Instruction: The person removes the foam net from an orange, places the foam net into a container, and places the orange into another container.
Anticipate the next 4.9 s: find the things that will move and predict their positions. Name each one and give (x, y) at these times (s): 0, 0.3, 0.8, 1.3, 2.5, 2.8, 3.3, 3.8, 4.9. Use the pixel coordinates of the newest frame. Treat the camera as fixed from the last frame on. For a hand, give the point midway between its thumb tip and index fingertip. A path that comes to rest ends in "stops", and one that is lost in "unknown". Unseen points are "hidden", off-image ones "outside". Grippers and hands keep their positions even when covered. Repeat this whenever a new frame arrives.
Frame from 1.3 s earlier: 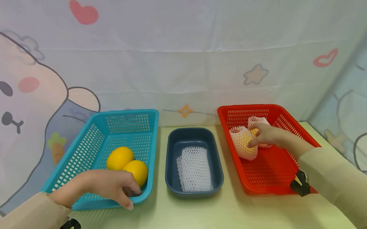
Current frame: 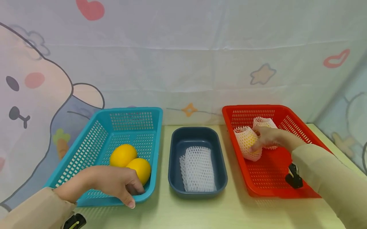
yellow orange: (249, 143) (248, 141) (247, 140) (247, 140) (255, 125) (251, 127) (244, 137) (231, 152) (213, 162)
white foam net: (248, 142) (246, 141) (246, 141) (246, 140) (251, 127) (246, 129) (240, 140) (227, 153) (209, 164)
left hand: (132, 195) (131, 195) (131, 195) (131, 195) (133, 195) (133, 195) (133, 196) (134, 197) (177, 164)
right hand: (243, 141) (237, 142) (238, 143) (237, 141) (248, 129) (245, 132) (238, 141) (226, 153) (210, 161)

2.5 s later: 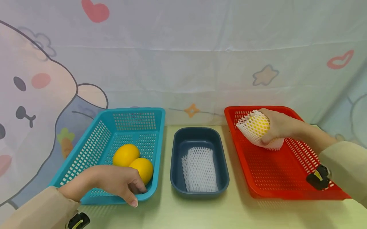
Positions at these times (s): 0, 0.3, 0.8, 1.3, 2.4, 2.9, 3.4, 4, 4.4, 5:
yellow orange: (258, 126) (254, 128) (246, 138) (232, 152) (215, 162) (215, 159) (212, 156) (210, 156) (209, 157) (206, 157)
white foam net: (253, 127) (249, 129) (242, 140) (229, 154) (211, 164) (210, 161) (209, 162) stops
left hand: (135, 194) (135, 194) (135, 195) (136, 197) (179, 164) (200, 154) (210, 158) (208, 153) (207, 156) (203, 157)
right hand: (251, 130) (247, 133) (240, 141) (228, 153) (212, 162) (212, 161) (211, 158) (207, 158) stops

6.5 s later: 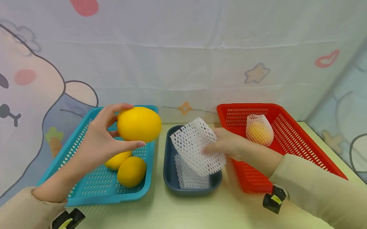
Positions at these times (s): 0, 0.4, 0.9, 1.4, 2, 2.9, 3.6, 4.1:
yellow orange: (139, 125) (128, 124) (132, 133) (138, 146) (136, 146) (130, 130) stops
white foam net: (197, 147) (191, 157) (186, 163) (188, 163) (189, 163) (192, 162) stops
left hand: (140, 124) (132, 121) (137, 127) (144, 138) (141, 137) (140, 142) (140, 186) (134, 197)
right hand: (197, 144) (190, 151) (185, 157) (190, 157) (194, 156) (215, 137) (232, 129) (243, 127)

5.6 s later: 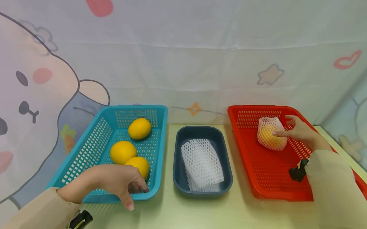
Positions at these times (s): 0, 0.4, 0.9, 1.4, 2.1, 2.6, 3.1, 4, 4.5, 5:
yellow orange: (271, 135) (271, 135) (271, 136) (268, 134) (271, 124) (269, 107) (249, 114) (242, 139) (231, 153) (226, 163)
white foam net: (271, 133) (271, 133) (271, 133) (266, 131) (270, 122) (269, 106) (250, 114) (246, 138) (232, 153) (227, 163)
right hand: (273, 124) (271, 127) (264, 128) (261, 132) (264, 126) (262, 111) (243, 115) (235, 140) (225, 151) (222, 160)

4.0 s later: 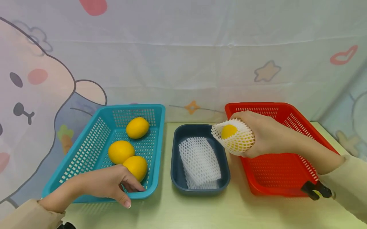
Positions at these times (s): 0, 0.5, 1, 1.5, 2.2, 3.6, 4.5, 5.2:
yellow orange: (237, 137) (226, 151) (221, 161) (219, 163) (216, 161) (209, 157) (202, 151) hidden
white foam net: (235, 137) (225, 151) (219, 161) (217, 162) (214, 159) (209, 157) (220, 152) hidden
left hand: (140, 194) (140, 194) (141, 194) (156, 173) (201, 152) (204, 152) (197, 148) unknown
right hand: (231, 138) (222, 149) (218, 158) (217, 159) (214, 157) (210, 154) (221, 151) unknown

